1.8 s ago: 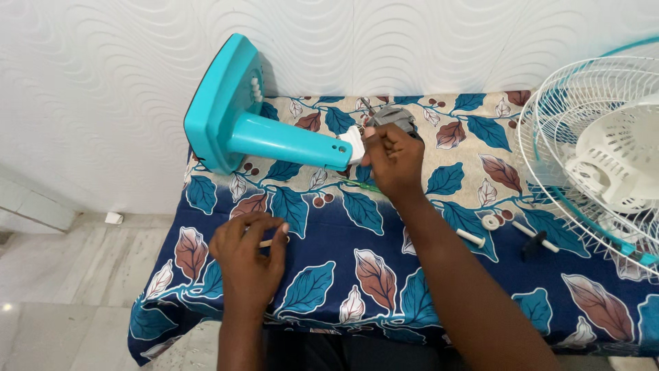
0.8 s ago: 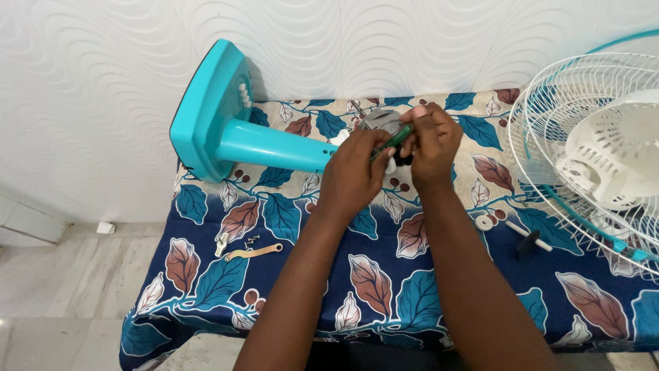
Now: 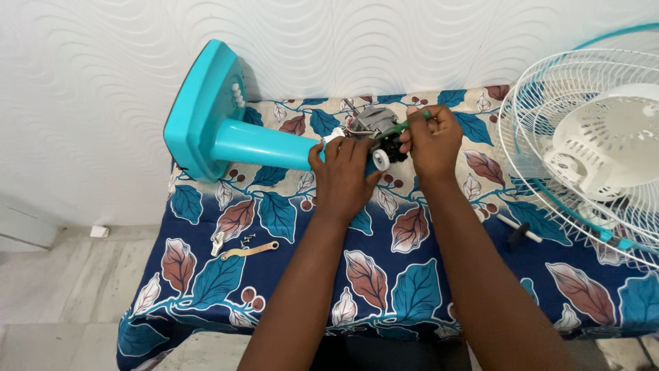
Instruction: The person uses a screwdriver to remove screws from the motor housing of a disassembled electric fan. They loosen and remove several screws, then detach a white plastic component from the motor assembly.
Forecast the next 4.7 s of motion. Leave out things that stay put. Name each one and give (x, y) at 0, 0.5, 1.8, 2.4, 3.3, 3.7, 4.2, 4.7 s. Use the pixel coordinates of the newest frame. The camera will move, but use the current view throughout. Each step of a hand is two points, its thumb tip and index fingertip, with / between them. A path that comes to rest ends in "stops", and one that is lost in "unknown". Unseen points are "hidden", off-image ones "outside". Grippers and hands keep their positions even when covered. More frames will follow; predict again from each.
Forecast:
green-handled screwdriver: (397, 129) (411, 168) (412, 164) (408, 157) (410, 162) (414, 160) stops
left hand: (383, 176)/(370, 139) (390, 174)/(373, 144) (393, 170)/(376, 138) (391, 168)/(374, 141) (395, 164)/(377, 139) stops
right hand: (411, 109)/(415, 117) (406, 170)/(412, 162) (405, 163)/(415, 158) (400, 159)/(418, 168) (400, 163)/(411, 146) (407, 161)/(416, 154) (404, 163)/(420, 138) (408, 159)/(423, 132)

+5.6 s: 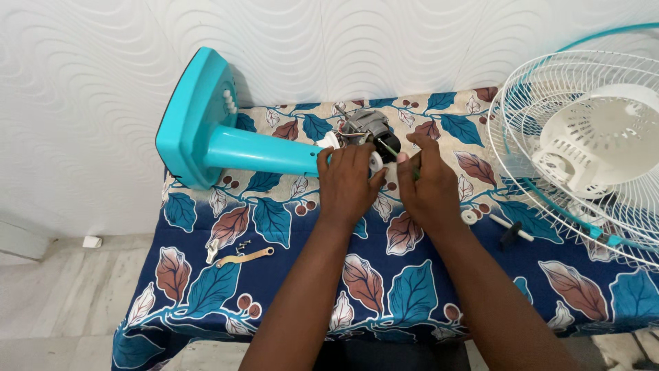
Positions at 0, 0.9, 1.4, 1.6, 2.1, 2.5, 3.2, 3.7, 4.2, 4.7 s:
left hand: (385, 171)/(371, 146) (388, 171)/(374, 140) (387, 171)/(376, 141) (386, 171)/(372, 142) (387, 171)/(375, 142) (386, 171)/(375, 141) (385, 172)/(374, 142) (373, 159)/(370, 141) (367, 162)/(371, 139) (362, 154)/(375, 134)

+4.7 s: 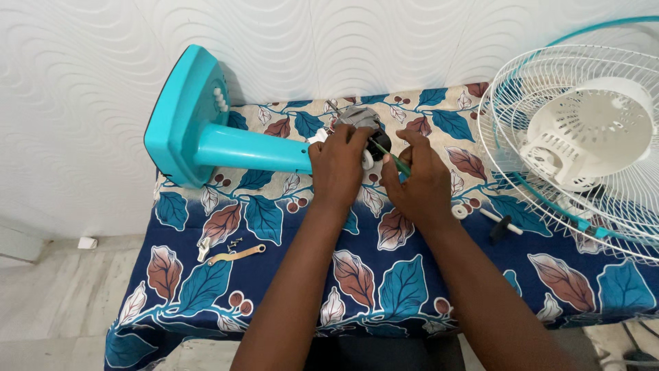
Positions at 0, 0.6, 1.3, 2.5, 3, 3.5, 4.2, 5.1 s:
green-handled screwdriver: (396, 163) (393, 162) (403, 164) (412, 161) (394, 175) stops
left hand: (357, 151)/(369, 131) (362, 151)/(373, 135) (363, 151)/(372, 138) (376, 158)/(367, 157) (375, 187)/(370, 180) (361, 189)/(360, 186) (293, 220)/(294, 214) (227, 240)/(219, 231)
right hand: (388, 160)/(400, 135) (385, 163)/(392, 145) (394, 156)/(399, 152) (422, 148)/(425, 148) (403, 162)/(406, 158) stops

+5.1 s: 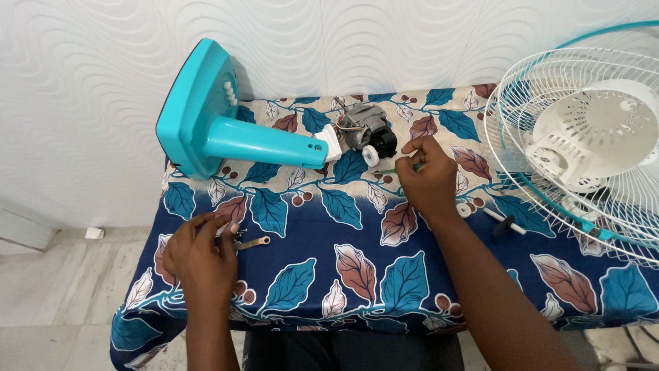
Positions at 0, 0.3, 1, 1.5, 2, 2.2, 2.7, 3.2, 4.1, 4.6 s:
green-handled screwdriver: (399, 169) (408, 164) (396, 160) (403, 154) (428, 141) (431, 142) (423, 144) (423, 145) (420, 150) (419, 152)
left hand: (233, 226)/(226, 218) (316, 196)/(309, 186) (361, 165)/(368, 134) (370, 155)/(365, 127) (355, 135)/(353, 115) (357, 137)/(354, 117) (358, 137)/(354, 118) (357, 140)/(354, 118) stops
right hand: (404, 159)/(408, 151) (388, 153)/(400, 135) (386, 145)/(389, 147) (394, 138)/(391, 133) (417, 136)/(422, 135) (418, 136)/(423, 135) (406, 140)/(417, 141) (406, 140)/(418, 139) (412, 140)/(418, 151) (404, 147)/(418, 160)

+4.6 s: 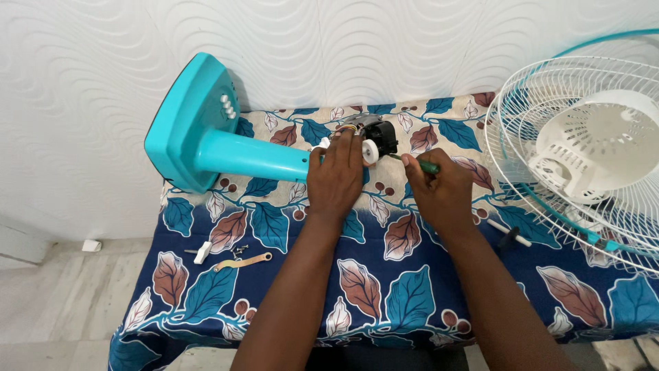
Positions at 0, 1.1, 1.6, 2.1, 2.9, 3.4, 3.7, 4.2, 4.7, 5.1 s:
green-handled screwdriver: (418, 164) (401, 162) (405, 171) (406, 172) (407, 171) (408, 169) (409, 168) (409, 167) (411, 171) (413, 176)
left hand: (358, 155)/(355, 133) (354, 155)/(354, 133) (357, 156)/(355, 133) (355, 157)/(355, 134) (358, 156)/(355, 134) (356, 157)/(356, 134) (357, 157)/(356, 135) (358, 157)/(357, 135) (362, 161)/(362, 138) (362, 168)/(366, 145)
right hand: (403, 160)/(417, 172) (400, 169)/(407, 164) (393, 166)/(405, 172) (394, 165)/(406, 176) (395, 163)/(410, 181) (399, 155)/(412, 177) (400, 154)/(412, 178) (398, 153)/(410, 179) (397, 156)/(408, 182) (392, 161)/(396, 190)

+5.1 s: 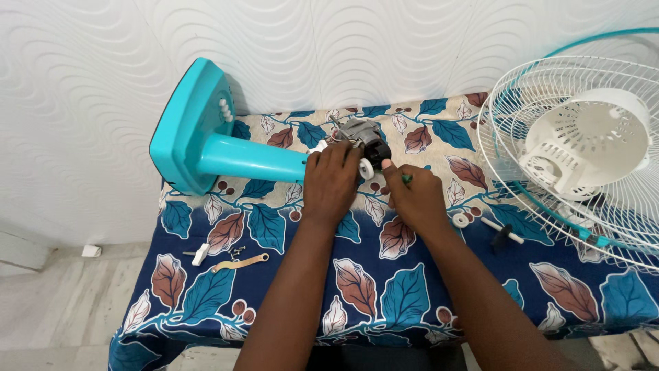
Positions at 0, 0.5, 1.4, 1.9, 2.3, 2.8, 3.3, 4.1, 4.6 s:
green-handled screwdriver: (404, 177) (397, 180) (394, 176) (394, 175) (391, 174) (380, 169) stops
left hand: (354, 170)/(357, 147) (373, 186)/(350, 129) (354, 165)/(353, 108) (372, 156)/(352, 112) (353, 137)/(353, 113) (348, 131)/(353, 112) (350, 132)/(353, 113) (355, 132)/(358, 115) (358, 133)/(360, 114)
right hand: (383, 162)/(387, 191) (380, 167)/(383, 189) (385, 173)/(386, 179) (386, 174)/(390, 176) (386, 170)/(388, 181) (384, 168)/(385, 189) (385, 167)/(383, 192) (377, 171)/(381, 186) (374, 177)/(386, 181)

